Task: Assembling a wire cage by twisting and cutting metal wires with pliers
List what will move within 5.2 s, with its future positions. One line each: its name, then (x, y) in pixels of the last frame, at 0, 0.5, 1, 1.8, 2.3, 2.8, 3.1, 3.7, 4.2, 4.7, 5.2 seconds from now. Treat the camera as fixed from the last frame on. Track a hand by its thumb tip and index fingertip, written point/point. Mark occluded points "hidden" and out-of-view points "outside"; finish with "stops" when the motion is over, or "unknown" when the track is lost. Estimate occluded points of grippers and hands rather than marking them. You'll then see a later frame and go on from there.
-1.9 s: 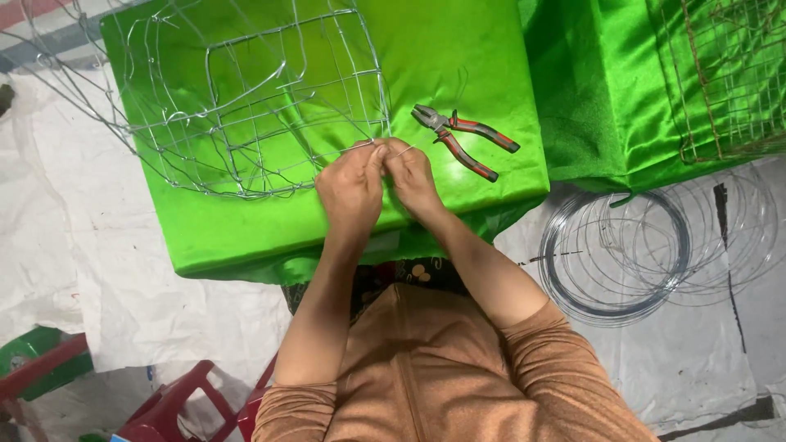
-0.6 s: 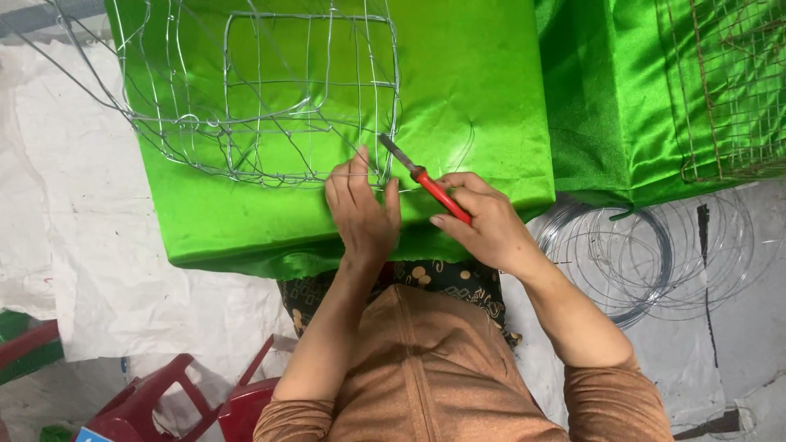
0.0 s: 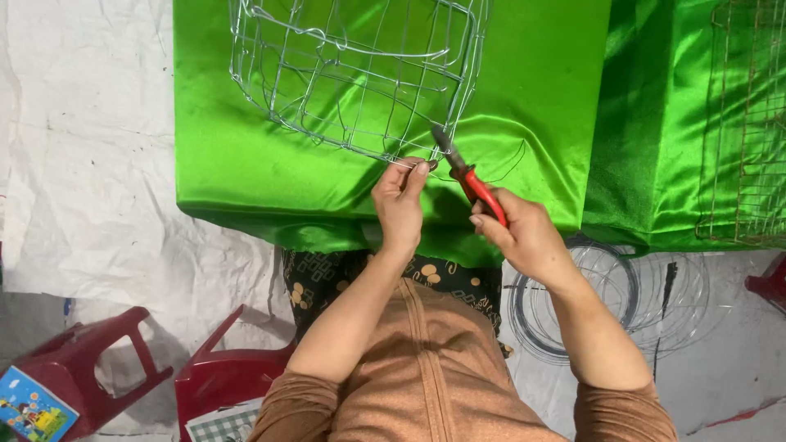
silver wire cage frame: (356, 64) (364, 60) (357, 15) (348, 24) (356, 19) (355, 27) (338, 23) (346, 26) (344, 25) (346, 20) (322, 3)
red and black handled pliers: (468, 178) (480, 180) (553, 140) (515, 135) stops
left hand: (427, 165)/(425, 160) (429, 163)/(427, 163) (435, 138)/(434, 137) (428, 152)/(430, 153) (420, 156)/(422, 156) (424, 161)/(426, 160) (405, 159)/(412, 161) (419, 164)/(421, 162) (427, 166)/(425, 160) (422, 185)/(420, 171) (243, 91)/(206, 50)
right hand: (471, 221)/(477, 211) (486, 229)/(491, 221) (532, 175)/(549, 173) (513, 164)/(517, 154) (421, 152)/(434, 138) (436, 189)/(439, 175) (427, 179)/(429, 166) (426, 176)/(429, 170) (428, 174)/(429, 170) (443, 163)/(444, 159) (498, 123)/(500, 103)

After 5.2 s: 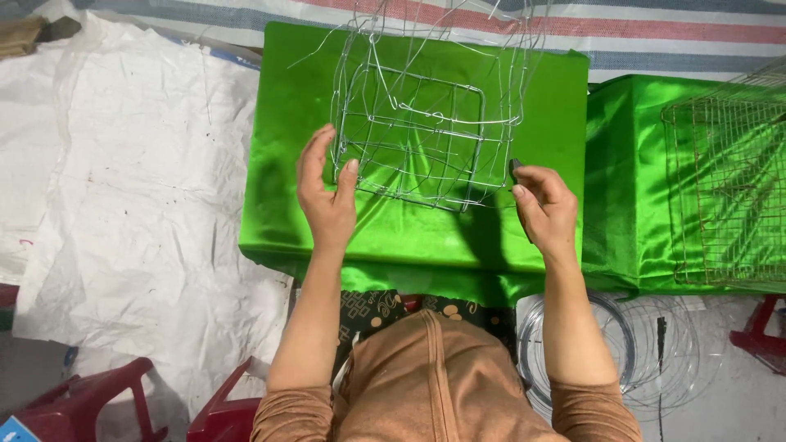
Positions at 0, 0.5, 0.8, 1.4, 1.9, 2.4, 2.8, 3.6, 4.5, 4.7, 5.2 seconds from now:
silver wire cage frame: (426, 108) (438, 84) (449, 77) (458, 70) (484, 55) (484, 55) (476, 60) (442, 82) (430, 102) stops
left hand: (350, 157)/(330, 130) (358, 163)/(356, 158) (361, 165)/(366, 169) (365, 168)/(373, 177) (376, 163)/(371, 147) (528, 90)/(559, 86) (575, 56)/(601, 42) (521, 70)/(537, 64) (363, 204)/(319, 187) (373, 224)/(351, 198) (373, 224)/(355, 200)
right hand: (519, 186)/(520, 172) (503, 179)/(485, 177) (524, 166)/(504, 176) (514, 171)/(492, 179) (559, 155)/(553, 137) (570, 74)/(540, 89) (556, 57)/(518, 107) (554, 97)/(525, 89) (510, 228)/(526, 221) (482, 244)/(486, 234) (473, 243)/(476, 235)

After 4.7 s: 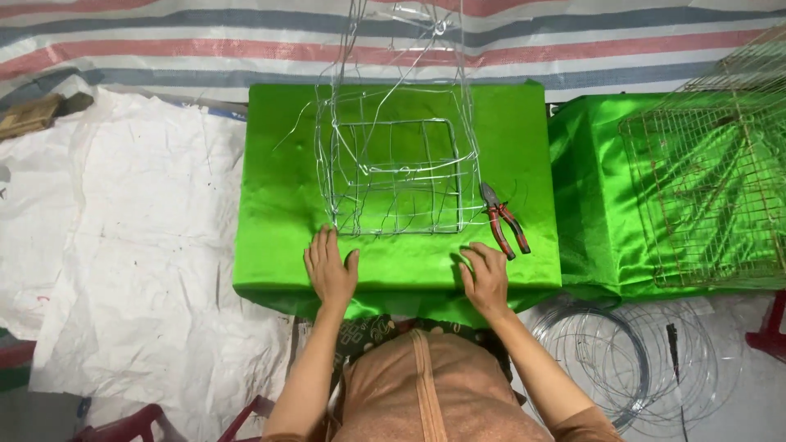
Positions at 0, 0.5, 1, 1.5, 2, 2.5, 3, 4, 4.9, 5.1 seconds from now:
silver wire cage frame: (399, 135) (399, 135) (399, 135) (409, 134) (416, 116) (420, 123) (417, 132) (421, 135) (424, 141) (414, 145)
left hand: (358, 252)/(334, 229) (358, 252)/(339, 231) (365, 260)/(349, 242) (371, 231)/(364, 211) (372, 175)/(373, 172) (374, 182)/(377, 181) (380, 193)/(374, 195) (370, 196)/(379, 202) (373, 204)/(379, 205) (358, 225)/(364, 220)
right hand: (459, 262)/(462, 252) (452, 261)/(455, 254) (458, 259)/(456, 252) (427, 249)/(424, 243) (408, 194)/(423, 171) (403, 180)/(411, 171) (392, 206)/(406, 180) (441, 231)/(436, 230) (437, 235)/(429, 233) (432, 242)/(425, 241)

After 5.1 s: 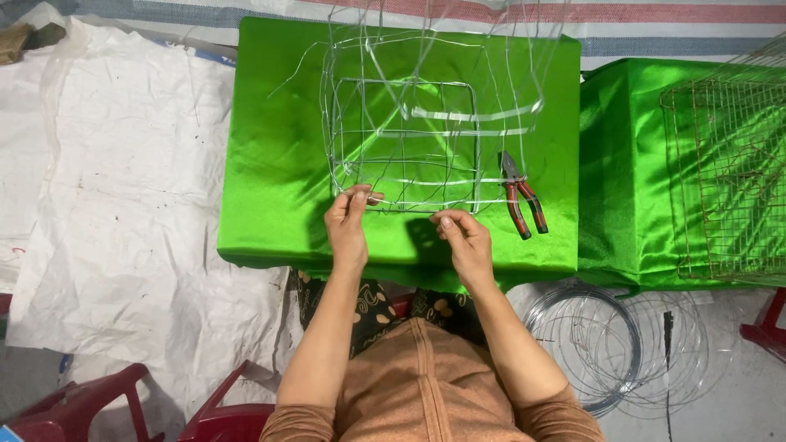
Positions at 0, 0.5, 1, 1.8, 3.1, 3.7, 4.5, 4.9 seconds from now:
silver wire cage frame: (430, 104) (426, 114) (426, 116) (312, 93) (409, 90) (402, 67) (399, 79) (390, 78)
left hand: (362, 193)/(369, 187) (348, 195)/(357, 192) (336, 190)/(303, 169) (243, 175)/(269, 154) (316, 133)/(273, 69) (316, 130)/(298, 85) (395, 176)/(384, 171) (376, 169)/(372, 154)
right hand: (444, 217)/(436, 216) (469, 220)/(461, 220) (504, 214)/(501, 198) (356, 232)/(343, 222) (589, 94)/(601, 63) (464, 155)/(461, 149) (456, 172)/(455, 167) (455, 172)/(454, 166)

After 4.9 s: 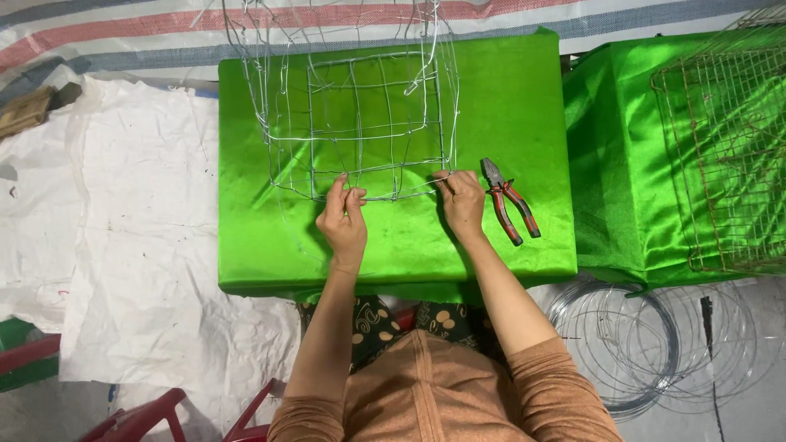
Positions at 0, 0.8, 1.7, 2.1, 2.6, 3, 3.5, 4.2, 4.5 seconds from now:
silver wire cage frame: (359, 101) (360, 90) (356, 88) (356, 88) (361, 90) (361, 90) (391, 90) (400, 85) (386, 84)
left hand: (352, 192)/(347, 178) (346, 188)/(352, 179) (339, 190)/(352, 179) (343, 187)/(353, 171) (346, 197)/(339, 176) (266, 205)/(267, 192) (363, 202)/(372, 201) (398, 208)/(397, 205) (401, 202)/(402, 202)
right hand: (439, 182)/(436, 177) (438, 182)/(434, 174) (334, 175)/(339, 159) (349, 177)/(338, 154) (326, 256)/(324, 237) (305, 260)/(299, 223) (444, 228)/(434, 222) (412, 216)/(410, 213) (418, 205)/(429, 208)

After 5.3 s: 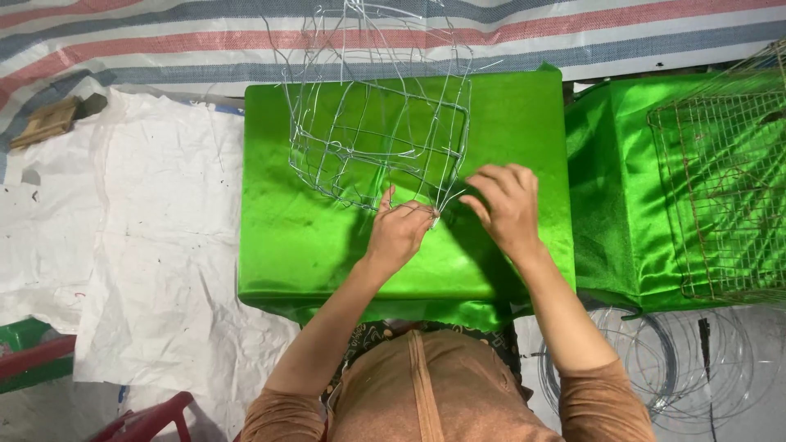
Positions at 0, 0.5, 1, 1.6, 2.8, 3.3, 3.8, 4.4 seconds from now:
right hand: (460, 199)/(468, 181) (475, 180)/(492, 162) (495, 216)/(486, 189) (493, 206)/(477, 188) (482, 174)/(471, 159) (490, 173)/(456, 171) (458, 165)/(441, 191) (465, 190)/(479, 167)

